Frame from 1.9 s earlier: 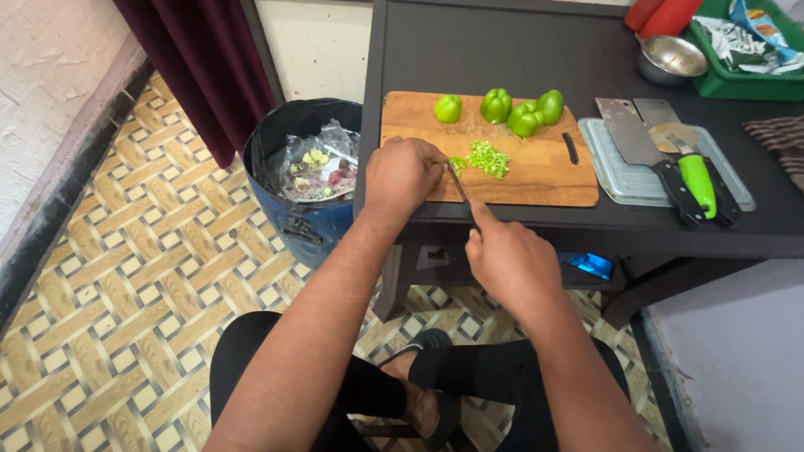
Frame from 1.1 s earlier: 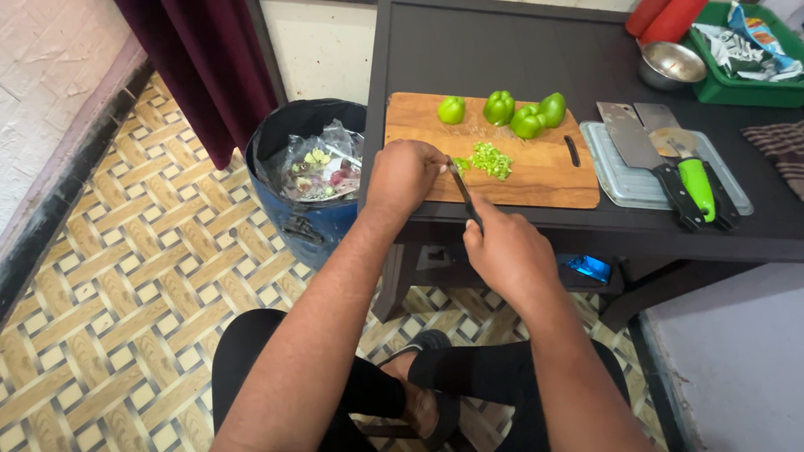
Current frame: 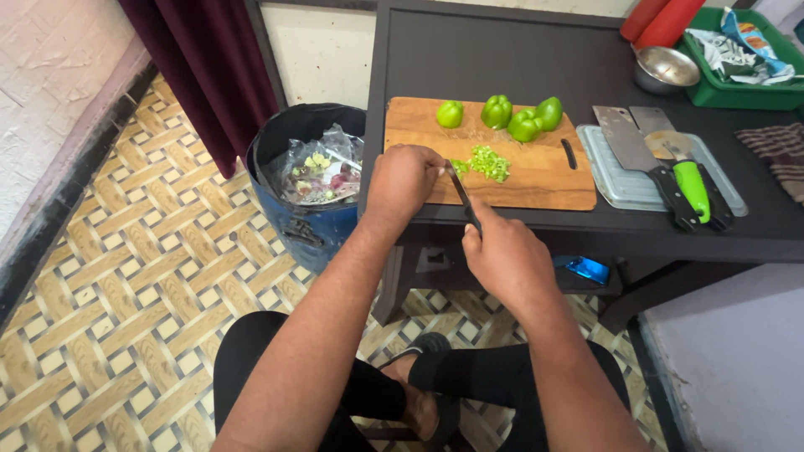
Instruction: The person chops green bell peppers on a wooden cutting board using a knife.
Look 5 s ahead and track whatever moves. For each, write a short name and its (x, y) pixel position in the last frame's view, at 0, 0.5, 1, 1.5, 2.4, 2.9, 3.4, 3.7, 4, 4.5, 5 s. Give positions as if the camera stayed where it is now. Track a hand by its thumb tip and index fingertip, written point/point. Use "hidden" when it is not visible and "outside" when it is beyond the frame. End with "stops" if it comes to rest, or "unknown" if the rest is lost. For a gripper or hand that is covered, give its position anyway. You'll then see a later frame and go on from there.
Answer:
black-handled kitchen knife: (466, 203) (461, 203) (470, 201) (459, 200) (463, 201) (462, 203) (484, 201) (488, 210) (497, 192) (511, 189) (521, 189)
sliced green pepper piece: hidden hidden (444, 168) hidden hidden hidden hidden hidden (411, 149) stops
left hand: (439, 168)/(440, 166) (437, 165)/(437, 161) (439, 167)/(437, 160) (437, 166)/(437, 162) (436, 169)/(434, 163) (438, 171)/(432, 163) (439, 164)/(451, 144) (443, 175)/(459, 168) (424, 150)/(435, 130) (414, 150)/(422, 133) (419, 154)/(423, 137)
right hand: (470, 228)/(479, 198) (466, 228)/(471, 199) (475, 232)/(482, 199) (460, 217)/(466, 189) (470, 227)/(474, 198) (468, 225)/(470, 195) (489, 226)/(488, 196) (491, 229)/(488, 197) (497, 217)/(508, 199) (517, 208)/(524, 190) (531, 205)/(536, 188)

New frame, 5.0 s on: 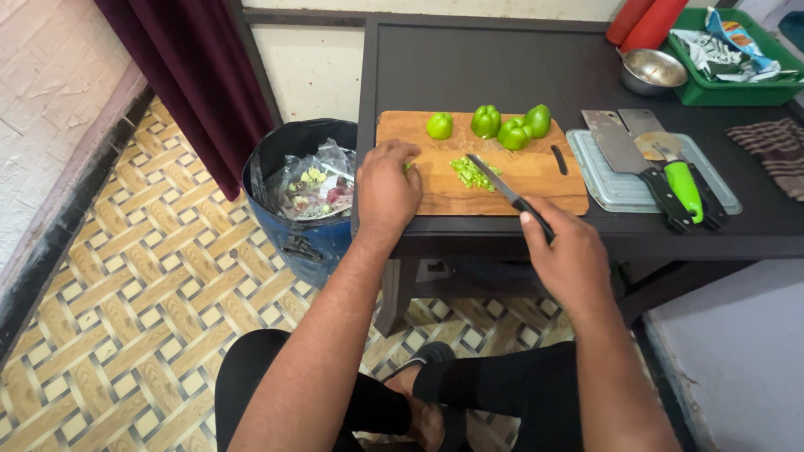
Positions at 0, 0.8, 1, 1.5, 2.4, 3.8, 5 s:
black-handled kitchen knife: (513, 198) (489, 155) (489, 156) (487, 160) (484, 163) stops
sliced green pepper piece: (408, 167) (419, 177) (419, 173) (422, 175) (428, 179) (429, 178) (435, 177)
left hand: (411, 169)/(415, 152) (412, 173)/(421, 157) (417, 170)/(420, 156) (434, 183)/(430, 166) (433, 175)/(426, 168) (429, 181)/(427, 170) (424, 177)/(428, 169)
right hand: (524, 214)/(528, 197) (500, 176)/(507, 166) (499, 176)/(507, 167) (497, 179)/(505, 170) (495, 181)/(502, 173) (494, 183)/(501, 177) (491, 186)/(501, 182)

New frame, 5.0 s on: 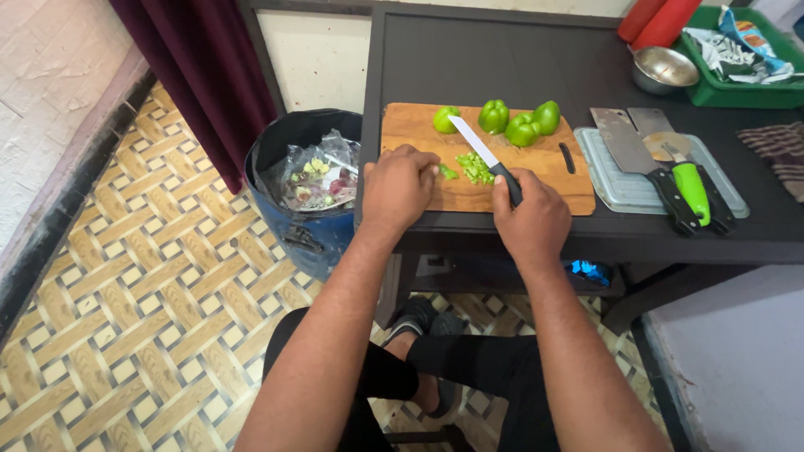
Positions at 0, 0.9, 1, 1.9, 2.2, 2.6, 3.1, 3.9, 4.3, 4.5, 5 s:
black-handled kitchen knife: (490, 161) (458, 202) (454, 197) (464, 216) (466, 218) (471, 212) (477, 203) (462, 193) (477, 206) (471, 206) (463, 193)
left hand: (432, 170)/(436, 162) (434, 176)/(436, 165) (435, 178)/(437, 165) (428, 167)/(437, 154) (436, 170)/(444, 164) (441, 169)/(432, 170) (442, 180)/(444, 165) stops
right hand: (501, 181)/(511, 178) (461, 225)/(465, 198) (456, 218)/(463, 191) (473, 257)/(476, 224) (476, 255)/(478, 222) (481, 250)/(486, 218) (481, 236)/(492, 203) (467, 222)/(472, 198) (486, 244)/(491, 207) (478, 237)/(483, 203) (470, 218)/(471, 189)

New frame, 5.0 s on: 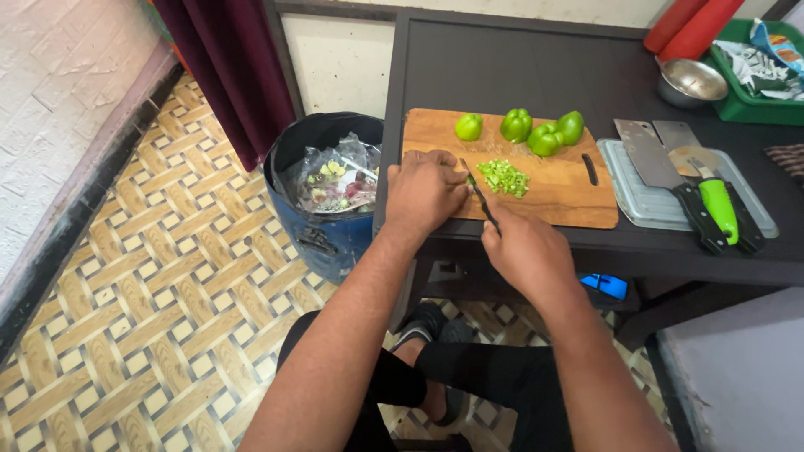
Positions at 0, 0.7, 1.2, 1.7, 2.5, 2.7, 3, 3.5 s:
black-handled kitchen knife: (482, 202) (480, 201) (490, 216) (484, 208) (498, 232) (501, 240) (507, 245) (507, 247)
left hand: (465, 190)/(465, 178) (464, 182)/(462, 176) (464, 183)/(461, 178) (463, 183)/(462, 175) (444, 178)/(460, 172) (447, 160)/(457, 162) (462, 183)/(485, 180) (470, 189)/(475, 189)
right hand: (489, 227)/(491, 198) (482, 230)/(489, 205) (495, 247)/(502, 216) (489, 233)/(494, 205) (512, 274)/(513, 238) (516, 282)/(516, 245) (521, 288)/(521, 251) (519, 288)/(521, 252)

